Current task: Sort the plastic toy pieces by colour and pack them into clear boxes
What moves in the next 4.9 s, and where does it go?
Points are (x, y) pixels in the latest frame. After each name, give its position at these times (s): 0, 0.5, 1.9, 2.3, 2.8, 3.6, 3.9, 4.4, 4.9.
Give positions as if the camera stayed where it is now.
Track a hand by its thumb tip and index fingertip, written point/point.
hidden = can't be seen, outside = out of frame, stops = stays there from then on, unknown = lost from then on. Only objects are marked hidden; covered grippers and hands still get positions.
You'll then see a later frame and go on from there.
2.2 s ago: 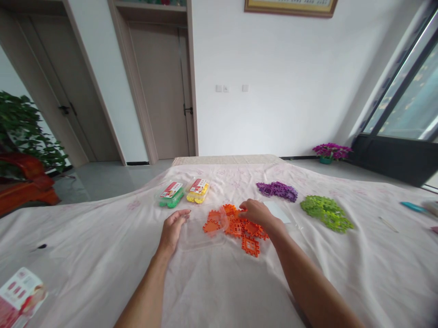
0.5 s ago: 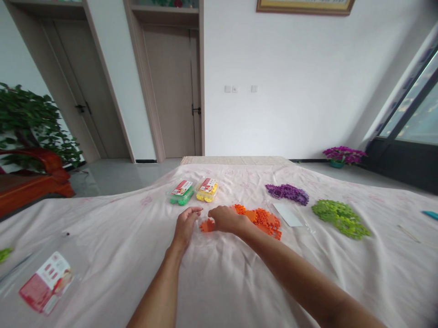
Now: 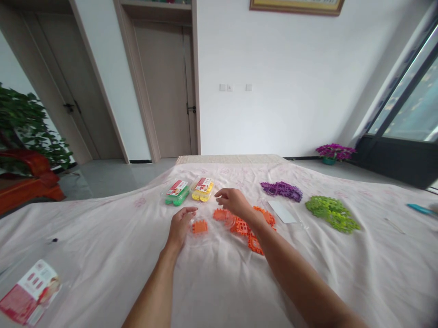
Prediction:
clear plastic box: (209, 228) (210, 227) (206, 228) (204, 229) (204, 228) (204, 228) (204, 228) (205, 228) (201, 226)
light orange square piece: hidden (245, 212) (210, 225) stops
orange open frame piece: hidden hidden hidden hidden (233, 208) (236, 210) (236, 211) (232, 195) (193, 221)
right hand: (221, 202)/(217, 198) (248, 217)/(246, 209) (216, 225)/(207, 227) (226, 199)/(220, 200) (232, 211)/(233, 204) (246, 208)/(240, 206) (249, 211)/(239, 208) (236, 198)/(234, 190) (199, 220)/(192, 217)

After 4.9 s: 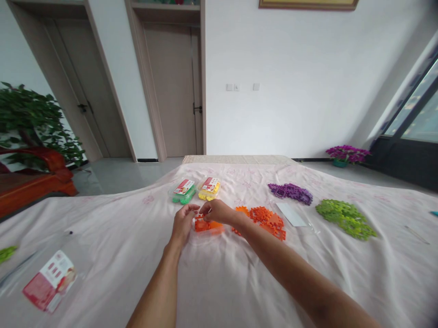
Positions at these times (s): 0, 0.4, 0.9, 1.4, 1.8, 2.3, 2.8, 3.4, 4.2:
orange gear-shaped piece: (227, 215) (227, 215) (227, 215) (227, 215) (227, 215) (227, 215) (228, 215) (233, 195) (221, 223)
right hand: (207, 220)/(199, 216) (208, 222)/(206, 213) (212, 227)/(211, 219) (210, 223)/(209, 219) (211, 219)/(212, 216) (243, 206)/(241, 204) (227, 224)/(230, 215) (238, 194)/(235, 193) (221, 217)/(218, 218)

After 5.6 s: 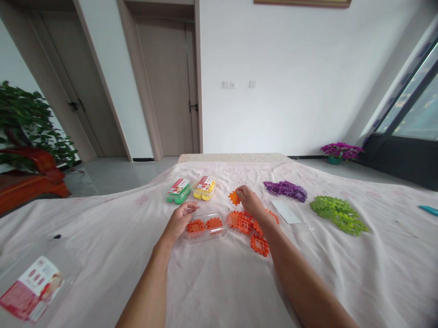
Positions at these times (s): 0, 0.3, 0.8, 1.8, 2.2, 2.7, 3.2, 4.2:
light orange toothed piece: (235, 197) (217, 204) (199, 225) (194, 226) stops
small orange toothed piece: (233, 220) hidden hidden (233, 219) (235, 201) (217, 217) (215, 223) (215, 223)
right hand: (238, 192)/(236, 193) (223, 203)/(217, 197) (206, 220)/(199, 218) (237, 230)/(232, 215) (233, 211)/(231, 196) (217, 224)/(208, 209) (218, 227)/(209, 217) (237, 226)/(229, 212)

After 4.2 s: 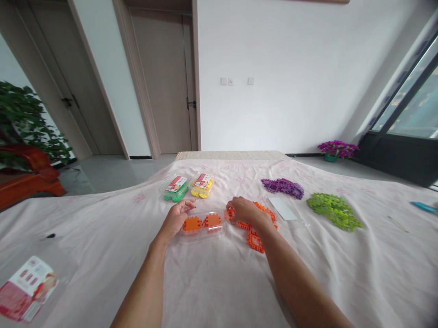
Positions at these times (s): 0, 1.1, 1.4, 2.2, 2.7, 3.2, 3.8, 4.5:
orange lattice piece: (231, 213) (214, 220) stops
orange lattice piece: hidden hidden hidden (245, 216) (245, 217) (245, 216) (201, 219) (194, 222)
right hand: (234, 223)/(227, 209) (217, 224)/(212, 216) (228, 206)/(222, 202) (247, 210)/(243, 208) (245, 222)/(242, 212) (245, 217)/(243, 211) (207, 214)/(199, 215) (208, 224)/(207, 225)

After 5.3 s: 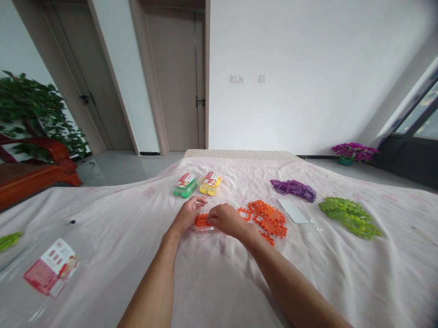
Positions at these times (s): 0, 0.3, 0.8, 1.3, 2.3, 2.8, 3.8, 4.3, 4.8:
orange toothed ring piece: (244, 214) (244, 214) (243, 210) (223, 197) (211, 214) (211, 206) (226, 219) stops
orange square frame piece: (265, 242) (265, 242) (265, 242) (265, 242) (265, 242) (265, 242) (265, 242) (267, 244) (262, 216)
right hand: (214, 220)/(210, 224) (230, 202)/(224, 202) (247, 221)/(243, 211) (228, 199)/(224, 195) (216, 209)/(210, 207) (218, 201)/(213, 197) (240, 210)/(235, 206) (259, 246)/(253, 229) (268, 217)/(257, 216)

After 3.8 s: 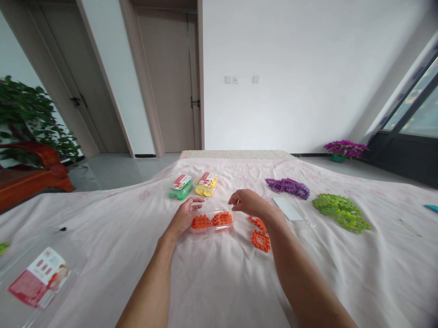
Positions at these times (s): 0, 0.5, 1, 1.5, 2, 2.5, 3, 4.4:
orange square frame piece: (261, 241) (262, 243) (256, 215) (210, 208) (201, 216) (199, 220) stops
right hand: (235, 210)/(230, 206) (254, 244)/(248, 228) (262, 216)/(251, 215) (218, 206)/(210, 198) (209, 215)/(202, 204) (204, 221)/(207, 213) (208, 217)/(207, 211) (267, 193)/(266, 192)

